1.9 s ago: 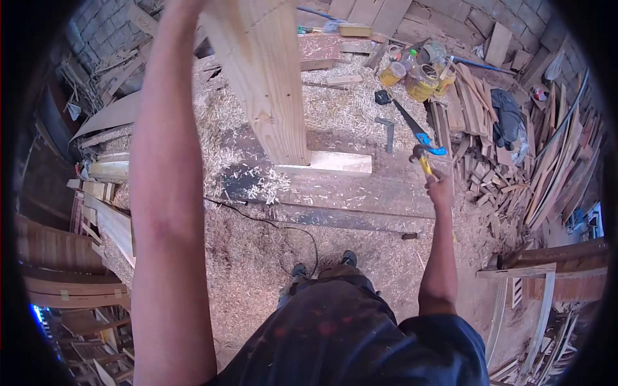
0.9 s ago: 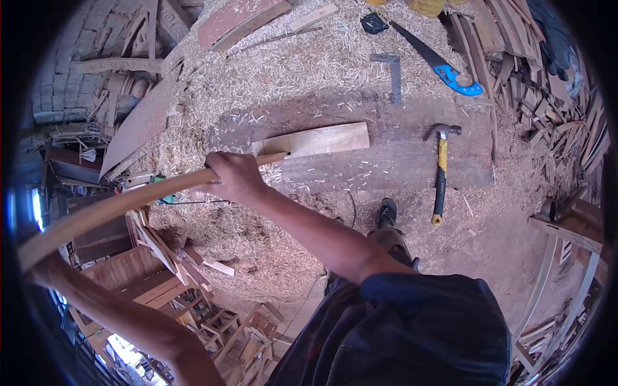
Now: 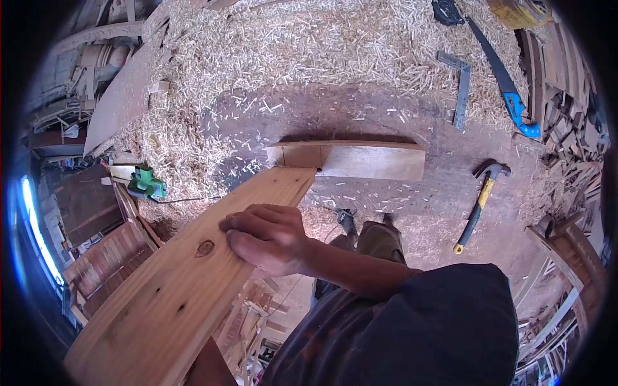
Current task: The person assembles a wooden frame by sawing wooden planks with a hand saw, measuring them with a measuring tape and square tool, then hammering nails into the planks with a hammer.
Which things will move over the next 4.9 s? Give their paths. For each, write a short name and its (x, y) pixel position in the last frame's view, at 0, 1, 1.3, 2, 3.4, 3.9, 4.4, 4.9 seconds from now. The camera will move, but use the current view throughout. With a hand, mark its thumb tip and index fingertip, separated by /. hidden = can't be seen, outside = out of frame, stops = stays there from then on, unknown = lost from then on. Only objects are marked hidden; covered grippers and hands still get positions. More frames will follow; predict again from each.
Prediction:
wooden frame (plank with two end posts): (198, 265) (193, 247) (179, 217) (100, 255) (241, 134) (276, 149) (317, 170) (312, 168)
claw hammer with yellow and black handle: (481, 201) (481, 201) (481, 201) (481, 201) (481, 201) (481, 195) (490, 245) (483, 259)
left hand: (131, 296)/(129, 275) (105, 344)/(96, 316) unknown
right hand: (235, 252)/(241, 239) (227, 243)/(236, 223) (352, 203)/(378, 153) (398, 168)/(428, 136) (451, 144)/(454, 139) (474, 201)/(490, 202) (490, 251)/(490, 253) (491, 261)/(483, 260)

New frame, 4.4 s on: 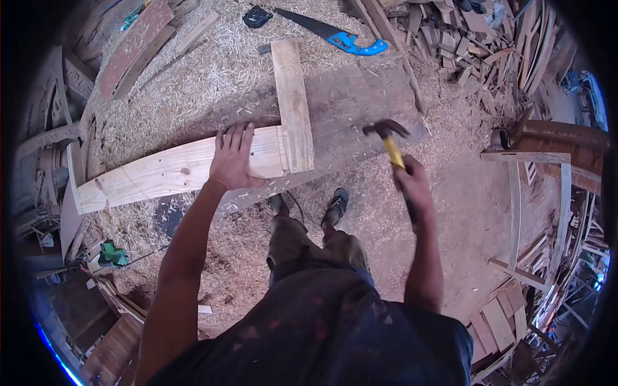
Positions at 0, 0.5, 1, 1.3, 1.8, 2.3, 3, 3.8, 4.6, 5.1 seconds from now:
wooden frame (plank with two end posts): (183, 169) (182, 170) (175, 170) (171, 171) (169, 171) (172, 169) (171, 169) (168, 170) (164, 173) (170, 172)
claw hammer with yellow and black handle: (398, 164) (414, 188) (450, 200) (331, 176) (431, 183) (432, 196) (357, 177) (338, 200) (319, 185) (371, 284)
left hand: (262, 180)/(249, 124) (260, 180)/(247, 126) (257, 180)/(245, 125) (258, 181)/(242, 128) (255, 181)/(240, 128) (254, 178)/(241, 127) (254, 179)/(239, 127) (250, 180)/(237, 128) (246, 182)/(232, 128) (162, 189)/(156, 164)
right hand: (393, 165)/(398, 168) (418, 181)/(408, 186) (436, 193)/(438, 195) (344, 166)/(345, 173) (417, 174)/(414, 176) (426, 180)/(423, 185) (356, 170)/(355, 171) (326, 191)/(331, 190) (302, 184)/(309, 184) (359, 282)/(364, 285)

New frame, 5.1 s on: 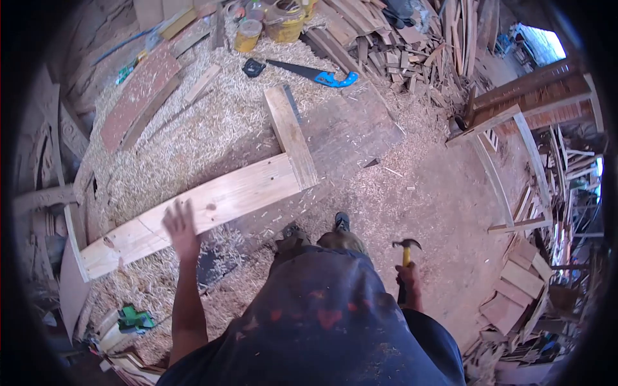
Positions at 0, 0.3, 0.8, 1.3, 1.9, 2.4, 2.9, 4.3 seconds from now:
wooden frame (plank with two end posts): (203, 208) (193, 197) (167, 134) (240, 99) (267, 98) (290, 95) (290, 96) (302, 93)
claw hammer with yellow and black handle: (406, 265) (400, 279) (406, 255) (410, 252) (460, 201) (510, 75) (513, 66) (436, 146)
left hand: (193, 230)/(189, 200) (161, 237)/(158, 205) (105, 186)/(109, 167) (152, 149)/(154, 128) (318, 101)/(304, 75) (396, 103)/(374, 89) (395, 103)/(373, 90) (393, 72)/(368, 87)
right hand: (396, 265)/(401, 267) (393, 277)/(395, 280) (398, 254)/(403, 253) (402, 249)/(406, 250) (453, 207)/(457, 204) (500, 89)/(514, 65) (500, 77)/(513, 54) (429, 146)/(428, 146)

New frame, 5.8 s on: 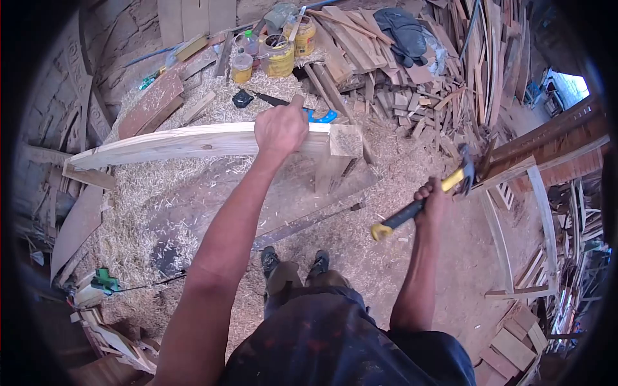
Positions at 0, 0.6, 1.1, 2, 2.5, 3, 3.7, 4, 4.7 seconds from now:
wooden frame (plank with two end posts): (203, 141) (198, 142) (199, 144) (205, 129) (162, 141) (155, 152) (183, 163) (187, 147) (208, 175)
claw hammer with yellow and black handle: (430, 196) (449, 99) (408, 205) (372, 195) (364, 183) (353, 169) (347, 157) stops
left hand: (301, 112)/(295, 112) (297, 109)/(292, 101) (327, 120)/(300, 125) (325, 120)/(299, 111) (324, 124)/(292, 106) (325, 141)/(300, 116) (110, 170)/(130, 157) (115, 155)/(131, 145) (180, 180)/(188, 184)
right hand: (414, 179)/(416, 181) (407, 109)/(419, 100) (397, 204)/(403, 202) (367, 190)/(372, 190) (347, 171)/(358, 159) (348, 157)/(340, 156) (353, 179)/(347, 172) (382, 167)/(379, 159) (370, 140)/(368, 149)

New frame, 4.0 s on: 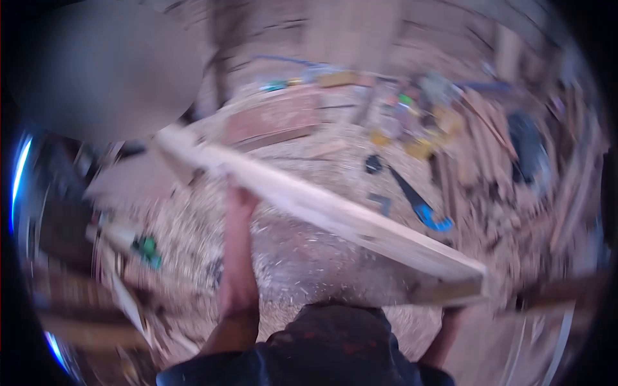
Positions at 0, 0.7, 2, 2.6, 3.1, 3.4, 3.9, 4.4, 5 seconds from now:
wooden frame (plank with two end posts): (314, 207) (312, 227) (361, 235) (321, 238) stops
black tape measure with green tape: (373, 164) (373, 164) (376, 169) (350, 262) (322, 264) (343, 265) (316, 222) (320, 205) (408, 219)
left hand: (224, 171)/(245, 165) (282, 220)/(286, 223) (372, 179)/(378, 160) (352, 259)/(354, 261) (316, 259)/(319, 258) (239, 216)/(242, 214) (191, 195)/(191, 195) (195, 194)/(192, 195) (223, 243)/(218, 242)
right hand: (467, 297)/(467, 285) (467, 261)/(461, 266) (463, 253)/(465, 265) (344, 275)/(349, 247) (317, 271)/(323, 256) (353, 275)/(355, 266) (332, 229)/(335, 226) (332, 213)/(335, 209) (403, 218)/(406, 218)

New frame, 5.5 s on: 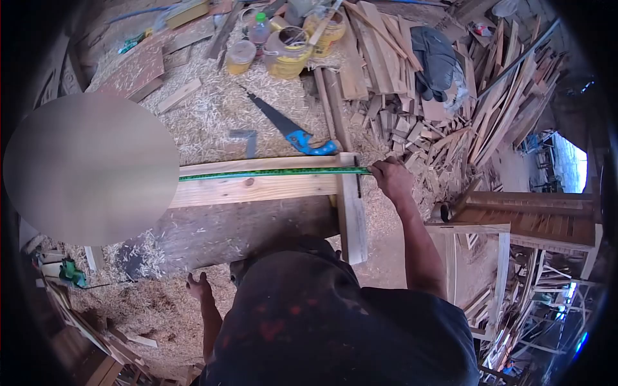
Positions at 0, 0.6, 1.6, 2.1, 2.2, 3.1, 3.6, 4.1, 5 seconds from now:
wooden frame (plank with two end posts): (222, 183) (222, 183) (222, 183) (222, 183) (222, 183) (230, 211) (217, 205) (204, 178) (198, 183)
black tape measure with green tape: (379, 171) (366, 162) (365, 158) (330, 215) (309, 221) (187, 127) (196, 128) stops
left hand: (202, 273)/(190, 272) (232, 292)/(225, 289) (229, 282)/(226, 280) (117, 228)/(135, 210) (102, 215)/(115, 199) (120, 206)/(124, 211) (115, 203)/(130, 200) (60, 217)/(73, 204) (253, 247)/(215, 212)
right hand: (371, 168)/(376, 169) (364, 159)/(367, 159) (360, 158)/(367, 158) (331, 217)/(330, 211) (312, 225)/(311, 219) (178, 133)/(188, 111) (243, 184)/(258, 160) (176, 218)/(187, 187) (294, 286)/(302, 283)

